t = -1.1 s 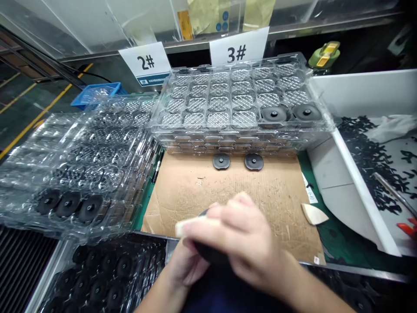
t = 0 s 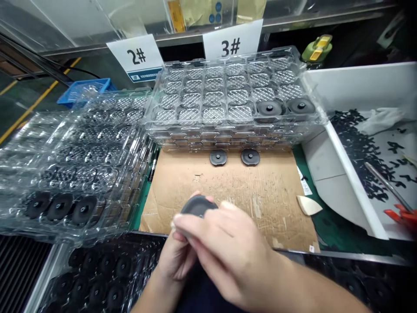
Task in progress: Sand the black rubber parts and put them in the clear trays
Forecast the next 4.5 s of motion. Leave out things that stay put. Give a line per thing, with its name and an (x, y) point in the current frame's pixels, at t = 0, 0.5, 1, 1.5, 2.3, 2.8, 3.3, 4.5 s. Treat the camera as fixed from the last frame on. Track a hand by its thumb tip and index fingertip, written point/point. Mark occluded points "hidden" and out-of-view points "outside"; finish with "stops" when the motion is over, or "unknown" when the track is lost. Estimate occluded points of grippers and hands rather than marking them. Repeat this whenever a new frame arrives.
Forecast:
black rubber part: (198, 211) (194, 229) (204, 224) (188, 214) (186, 207) (199, 210) hidden (193, 287)
white wedge sanding sponge: (180, 226) (217, 187) (213, 202) (211, 233) (230, 223) (237, 203) (175, 234) (207, 234)
left hand: (191, 224)/(199, 197) (175, 236)/(196, 202) (181, 231)/(204, 202) (173, 224)/(183, 193) (166, 220)/(176, 190) (190, 220)/(192, 190) unknown
right hand: (206, 238)/(184, 219) (227, 192)/(210, 183) (237, 214)/(218, 196) (220, 231)/(201, 219) (230, 221)/(219, 212) (236, 212)/(224, 196) (198, 248)/(174, 235) (232, 271)/(223, 258)

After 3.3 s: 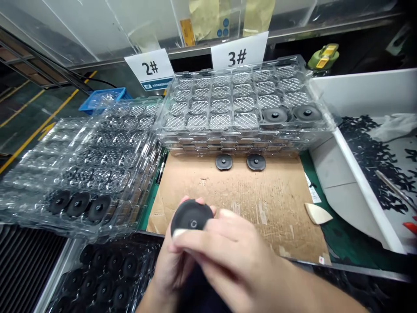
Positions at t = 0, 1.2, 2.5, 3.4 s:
black rubber part: hidden (198, 286) (170, 270) (35, 200)
white wedge sanding sponge: (182, 234) (225, 204) stops
right hand: (204, 246)/(183, 233) (236, 274)/(227, 261) (204, 216)/(200, 221) (198, 194)/(195, 202)

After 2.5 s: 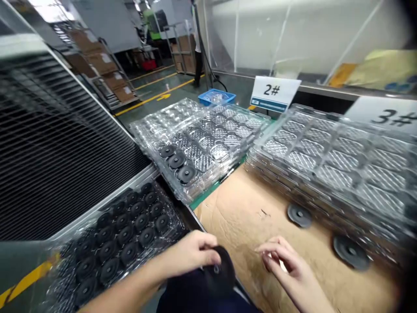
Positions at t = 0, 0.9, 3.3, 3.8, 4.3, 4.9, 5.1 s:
black rubber part: (218, 270) (162, 143) stops
black rubber part: hidden hidden hidden hidden hidden (266, 271) (250, 231)
left hand: (224, 263)/(214, 264) (154, 140)/(151, 136) unknown
right hand: (265, 255)/(256, 254) (255, 223)/(247, 226) unknown

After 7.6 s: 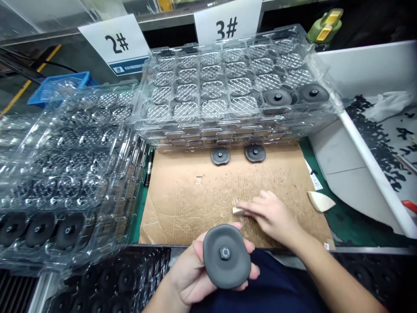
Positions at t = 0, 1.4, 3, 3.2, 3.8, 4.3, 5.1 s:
black rubber part: (226, 256) (222, 255) (211, 234) (211, 233) (225, 245) (220, 238) (214, 227)
white wedge sanding sponge: (238, 210) (196, 253) (220, 201) (235, 214) (226, 218) (199, 217) (220, 247)
left hand: (209, 246)/(238, 227) (212, 247)/(223, 209) (192, 243)/(208, 206) (189, 239)/(210, 207) (218, 244)/(226, 218) (207, 244)/(217, 216) (213, 228)/(212, 205)
right hand: (250, 213)/(236, 209) (233, 250)/(204, 256) (235, 208)/(218, 202) (244, 216)/(233, 208) (238, 227)/(218, 223) (229, 225)/(203, 227) (224, 246)/(201, 239)

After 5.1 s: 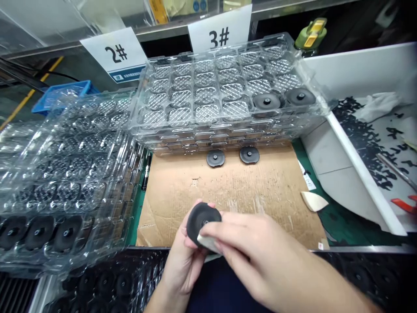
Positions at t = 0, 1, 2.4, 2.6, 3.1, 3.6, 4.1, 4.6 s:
black rubber part: (204, 224) (210, 235) hidden (181, 234) (183, 236) (183, 237) (197, 244) (201, 251)
white wedge sanding sponge: (208, 243) (207, 202) (176, 240) (229, 227) (216, 217) (207, 222) (188, 232) (195, 236)
left hand: (202, 225)/(203, 203) (202, 239)/(212, 213) unknown
right hand: (209, 241)/(188, 235) (226, 210)/(203, 205) (208, 260)/(181, 249) (233, 228)/(217, 224) (220, 218)/(210, 209) (214, 226)/(206, 224) (210, 241)/(184, 242) (237, 237)/(211, 230)

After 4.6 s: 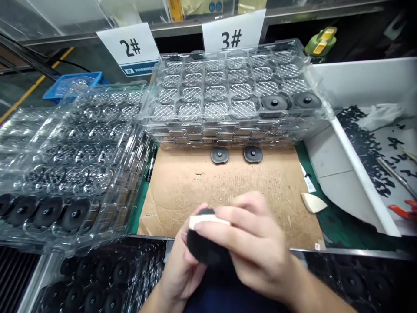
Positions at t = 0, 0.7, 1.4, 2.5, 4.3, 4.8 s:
black rubber part: (208, 239) (205, 223) (223, 225) (244, 106) stops
black rubber part: hidden hidden hidden outside hidden (237, 225)
white wedge sanding sponge: (205, 222) (246, 213) (224, 204) stops
left hand: (203, 245)/(201, 208) (195, 227)/(201, 201) (226, 243)/(196, 204) (252, 87)/(247, 90) (189, 210)/(192, 199) (228, 192)/(251, 189)
right hand: (244, 226)/(222, 216) (246, 212)/(238, 204) (247, 228)/(240, 210) (217, 175)/(227, 184) unknown

